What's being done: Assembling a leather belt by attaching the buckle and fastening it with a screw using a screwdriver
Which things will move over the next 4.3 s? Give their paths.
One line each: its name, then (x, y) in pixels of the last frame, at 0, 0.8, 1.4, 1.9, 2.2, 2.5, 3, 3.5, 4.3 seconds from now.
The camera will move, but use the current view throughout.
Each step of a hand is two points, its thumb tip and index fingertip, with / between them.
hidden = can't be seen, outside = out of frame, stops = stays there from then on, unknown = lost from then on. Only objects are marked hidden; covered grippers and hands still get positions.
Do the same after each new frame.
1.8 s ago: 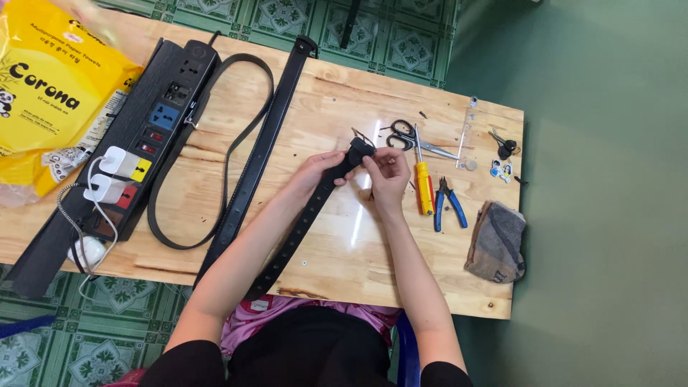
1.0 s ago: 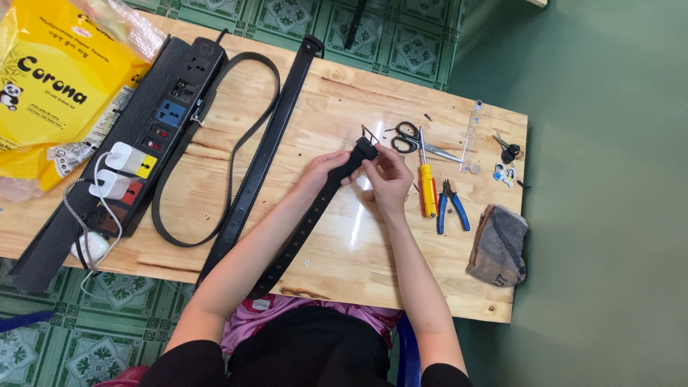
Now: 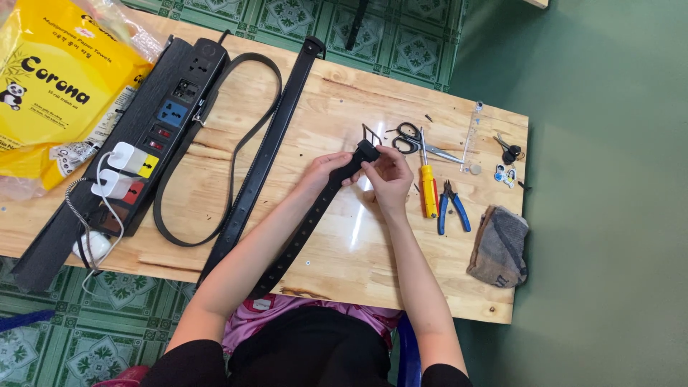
yellow and red screwdriver: (427, 174) (427, 174) (427, 174) (427, 174) (427, 174) (427, 174) (427, 174) (444, 175) (449, 171)
left hand: (353, 157)/(362, 155) (360, 164)/(359, 157) (342, 154)/(333, 142) (349, 159)/(355, 156) (348, 160)/(355, 156) (347, 159)/(354, 156) (349, 160)/(356, 156) stops
right hand: (362, 164)/(377, 147) (358, 164)/(373, 145) (399, 156)/(395, 152) (398, 154)/(396, 149) (394, 155)/(396, 147) (393, 157)/(396, 148) (394, 157)/(399, 146) (418, 172)/(427, 151) (428, 168)/(420, 163)

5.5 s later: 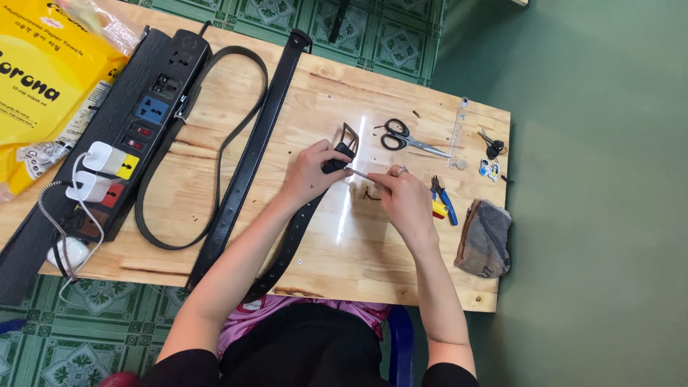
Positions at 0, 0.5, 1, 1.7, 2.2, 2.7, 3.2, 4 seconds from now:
yellow and red screwdriver: (396, 191) (395, 193) (394, 193) (393, 189) (374, 177) (339, 149) (363, 143) (382, 162)
left hand: (348, 175)/(349, 162) (347, 174)/(347, 167) (342, 174)/(344, 168) (341, 177)/(341, 170) (346, 176)/(343, 172) (338, 161)/(334, 153) (342, 167)/(339, 155) (335, 170)/(339, 154)
right hand: (378, 185)/(370, 181) (379, 188)/(370, 184) (378, 188)/(369, 185) (374, 183)/(366, 185) (389, 178)/(373, 157) (345, 148)/(347, 115) (369, 142)/(399, 104) (381, 164)/(420, 135)

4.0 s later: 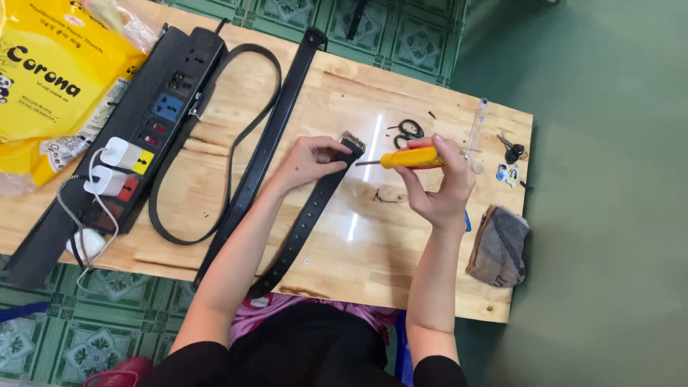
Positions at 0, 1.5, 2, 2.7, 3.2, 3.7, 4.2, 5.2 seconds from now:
black perforated leather belt with metal buckle: (308, 215) (319, 197) (321, 197) (319, 196) (319, 195) (320, 195) (319, 195) (315, 197)
yellow and red screwdriver: (396, 160) (400, 119) (391, 120) (386, 122) (393, 120) (394, 121) (401, 118) (405, 109)
left hand: (348, 167)/(352, 150) (364, 132)/(363, 111) (364, 132)/(364, 112) (363, 132)/(365, 113) (363, 133)/(363, 117) (368, 134)/(366, 122) (366, 130)/(363, 119) (362, 125)/(357, 115)
right hand: (395, 162)/(437, 133) (394, 121)/(420, 104) (385, 121)/(405, 102) (377, 124)/(397, 105) (388, 124)/(411, 105) (387, 124)/(411, 104) (394, 118)/(430, 95) (408, 102)/(463, 75)

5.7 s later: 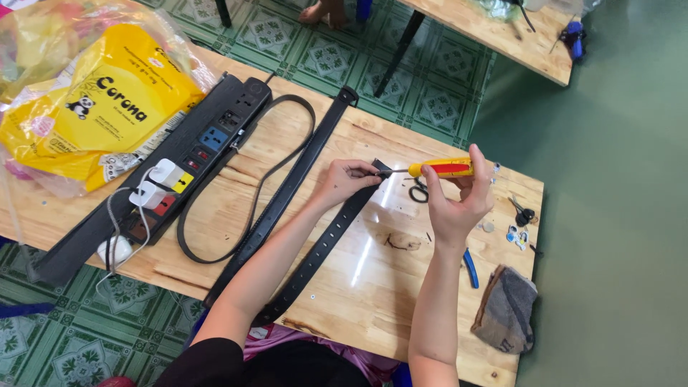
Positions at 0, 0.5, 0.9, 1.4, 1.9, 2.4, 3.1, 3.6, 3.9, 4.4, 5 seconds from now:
yellow and red screwdriver: (423, 170) (420, 170) (421, 169) (426, 168) (410, 173) (403, 172) (405, 173) stops
left hand: (384, 181)/(379, 169) (385, 182)/(380, 170) (384, 182)/(380, 171) (381, 176)/(377, 167) (384, 186)/(382, 175) (383, 187)/(381, 177) (385, 189)/(383, 177) (387, 194)/(385, 178) stops
right hand: (426, 166)/(475, 146) (424, 165)/(472, 146) (424, 163)/(472, 145) (439, 157)/(483, 144) (407, 171)/(441, 145) (391, 174)/(430, 140) (399, 173)/(434, 142) (404, 175)/(442, 142) (404, 174)/(437, 142) (402, 175)/(436, 143) (400, 175)/(427, 144)

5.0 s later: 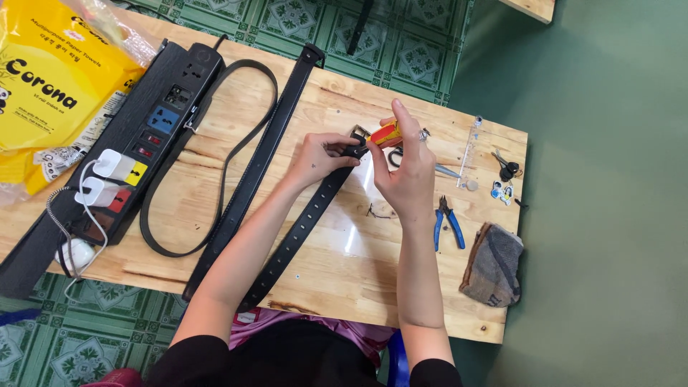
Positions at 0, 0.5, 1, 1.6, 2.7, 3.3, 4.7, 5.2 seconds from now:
yellow and red screwdriver: (380, 138) (378, 137) (372, 144) (366, 149) (354, 153) (358, 155) (361, 148) (363, 156)
right hand: (371, 141)/(396, 103) (368, 140)/(394, 103) (360, 149)/(377, 118) (372, 149)/(374, 115) (351, 152)/(369, 120) (370, 142)/(378, 126) (368, 140)/(375, 137) (359, 155)/(375, 146)

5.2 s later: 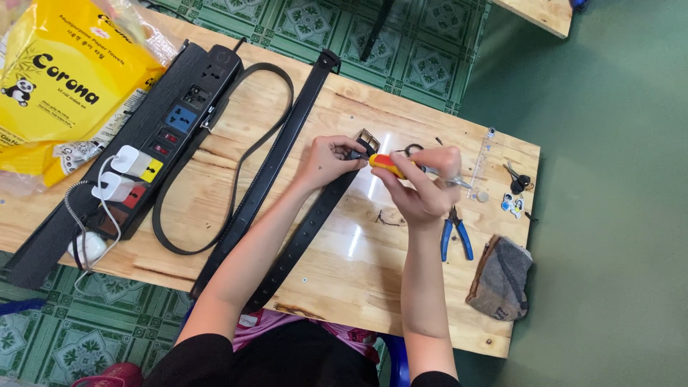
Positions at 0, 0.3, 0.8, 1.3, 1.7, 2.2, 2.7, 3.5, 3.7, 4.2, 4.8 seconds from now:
black perforated leather belt with metal buckle: (308, 224) (309, 224) (310, 225) (306, 229) (309, 229) (300, 231) stops
yellow and red screwdriver: (382, 162) (379, 159) (380, 154) (386, 157) (395, 168) (384, 182) (380, 186) (379, 189) stops
left hand: (367, 164)/(366, 147) (368, 164)/(366, 147) (370, 163)/(367, 148) (367, 164)/(364, 148) (365, 167)/(366, 154) (340, 154)/(346, 148) (339, 155)/(340, 147) (339, 158)/(345, 145) (338, 159)/(341, 142) (340, 159)/(341, 142) (343, 160)/(346, 146)
right hand: (377, 161)/(394, 153) (369, 163)/(385, 148) (397, 152)/(391, 128) (381, 152)/(398, 138) (395, 159)/(413, 156) (397, 195)/(404, 184) (397, 201)/(403, 188) (380, 212)/(401, 197) (386, 206)/(400, 202) (384, 210)/(398, 201) (388, 208)/(404, 199)

